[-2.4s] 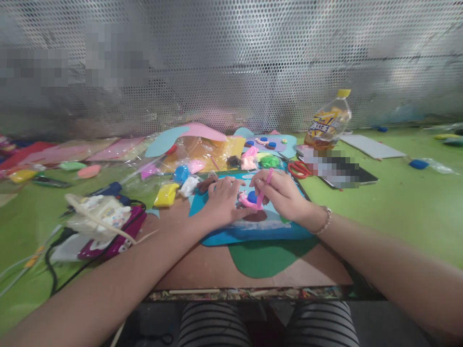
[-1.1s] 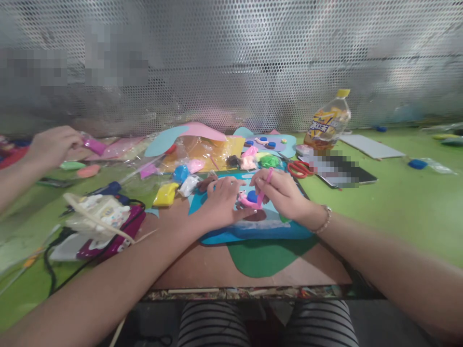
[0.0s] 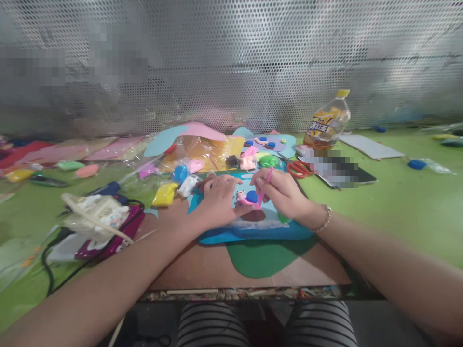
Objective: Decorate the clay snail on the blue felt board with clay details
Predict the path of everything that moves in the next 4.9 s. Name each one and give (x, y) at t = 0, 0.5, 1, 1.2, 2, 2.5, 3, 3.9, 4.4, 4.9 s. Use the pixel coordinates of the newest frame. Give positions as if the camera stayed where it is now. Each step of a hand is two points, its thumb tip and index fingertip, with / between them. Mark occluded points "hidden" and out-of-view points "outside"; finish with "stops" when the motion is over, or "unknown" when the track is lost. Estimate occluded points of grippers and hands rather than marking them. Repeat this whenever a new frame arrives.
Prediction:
pink clay sculpting tool: (265, 187) (264, 186) (269, 185) (269, 185) (269, 185) (270, 186) (269, 185) (261, 187) (255, 180) (258, 193)
left hand: (254, 208)/(242, 183) (263, 215)/(247, 188) (261, 218)/(244, 184) (255, 214)/(243, 182) (256, 211)/(243, 180) (257, 216)/(247, 178) (239, 183)/(232, 172) (242, 210)/(233, 179) (244, 209)/(234, 179) (241, 241)/(250, 189)
right hand: (257, 180)/(257, 190) (258, 181)/(256, 189) (263, 180)/(259, 188) (263, 181)/(260, 190) (262, 180)/(260, 189) (262, 180)/(261, 189) (262, 180)/(260, 188) (253, 186)/(251, 191) (251, 179)/(249, 184) (267, 194)/(258, 196)

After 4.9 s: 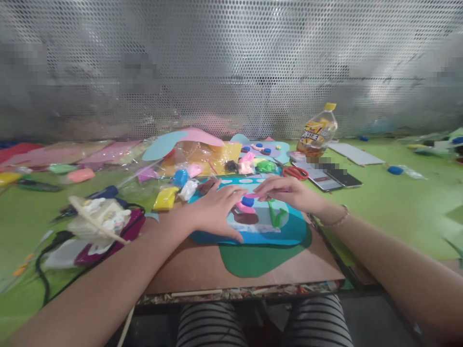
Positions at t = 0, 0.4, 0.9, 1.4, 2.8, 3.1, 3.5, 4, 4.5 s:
pink clay sculpting tool: (259, 195) (270, 202) (270, 196) (269, 197) (272, 197) (273, 197) (275, 196) (278, 195) (281, 195)
left hand: (243, 242)/(250, 192) (245, 240)/(245, 192) (254, 230)/(247, 193) (254, 226)/(248, 193) stops
right hand: (267, 196)/(259, 198) (269, 206)/(258, 206) (262, 199)/(262, 199) (260, 201)/(257, 202) (266, 200)/(261, 202) (266, 200)/(263, 202) (269, 199)/(265, 202) (274, 198)/(270, 202) (278, 197)/(273, 202)

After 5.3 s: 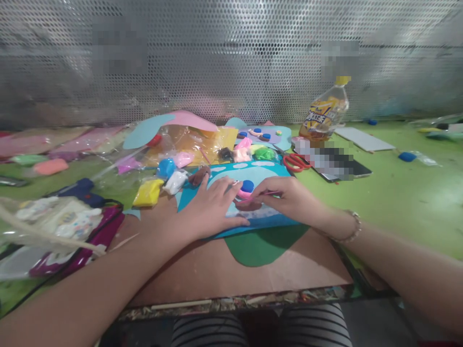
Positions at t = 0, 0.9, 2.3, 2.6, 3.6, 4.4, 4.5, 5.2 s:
pink clay sculpting tool: (263, 196) (264, 196) (270, 194) (271, 193) (277, 191) stops
right hand: (257, 196)/(251, 200) (261, 196)/(252, 199) (263, 196)/(257, 200) (266, 196)/(259, 200) (271, 193)/(265, 198) (278, 191)/(272, 197) (277, 190)/(272, 196) (274, 193)/(268, 199)

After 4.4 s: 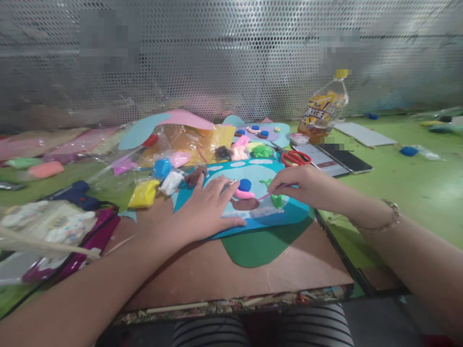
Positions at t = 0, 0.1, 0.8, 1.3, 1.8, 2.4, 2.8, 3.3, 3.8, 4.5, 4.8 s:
pink clay sculpting tool: (279, 189) (279, 189) (276, 190) (276, 190) (277, 188) (262, 194) (263, 194) (263, 194) (263, 194) (268, 194) (269, 193)
right hand: (275, 190)/(269, 196) (275, 189)/(270, 195) (272, 192)/(266, 198) (272, 192)/(266, 198) (274, 190)/(268, 195) (257, 195)/(250, 198) (260, 197)/(251, 199) (260, 197)/(251, 200) (259, 198)/(250, 201) (260, 197)/(252, 202) (263, 196)/(254, 200)

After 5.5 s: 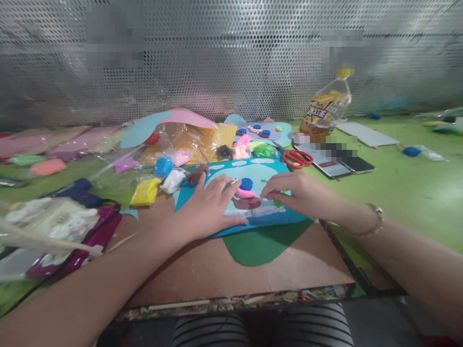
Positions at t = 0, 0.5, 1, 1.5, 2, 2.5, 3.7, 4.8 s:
pink clay sculpting tool: (276, 194) (279, 193) (281, 190) (284, 189) (282, 189) (281, 189) (265, 196) (266, 196)
right hand: (270, 194)/(262, 201) (272, 193)/(264, 201) (275, 193)/(268, 199) (279, 192)/(271, 198) (277, 190)/(270, 196) (275, 191)/(267, 197) (259, 197)/(252, 202) (260, 197)/(252, 204)

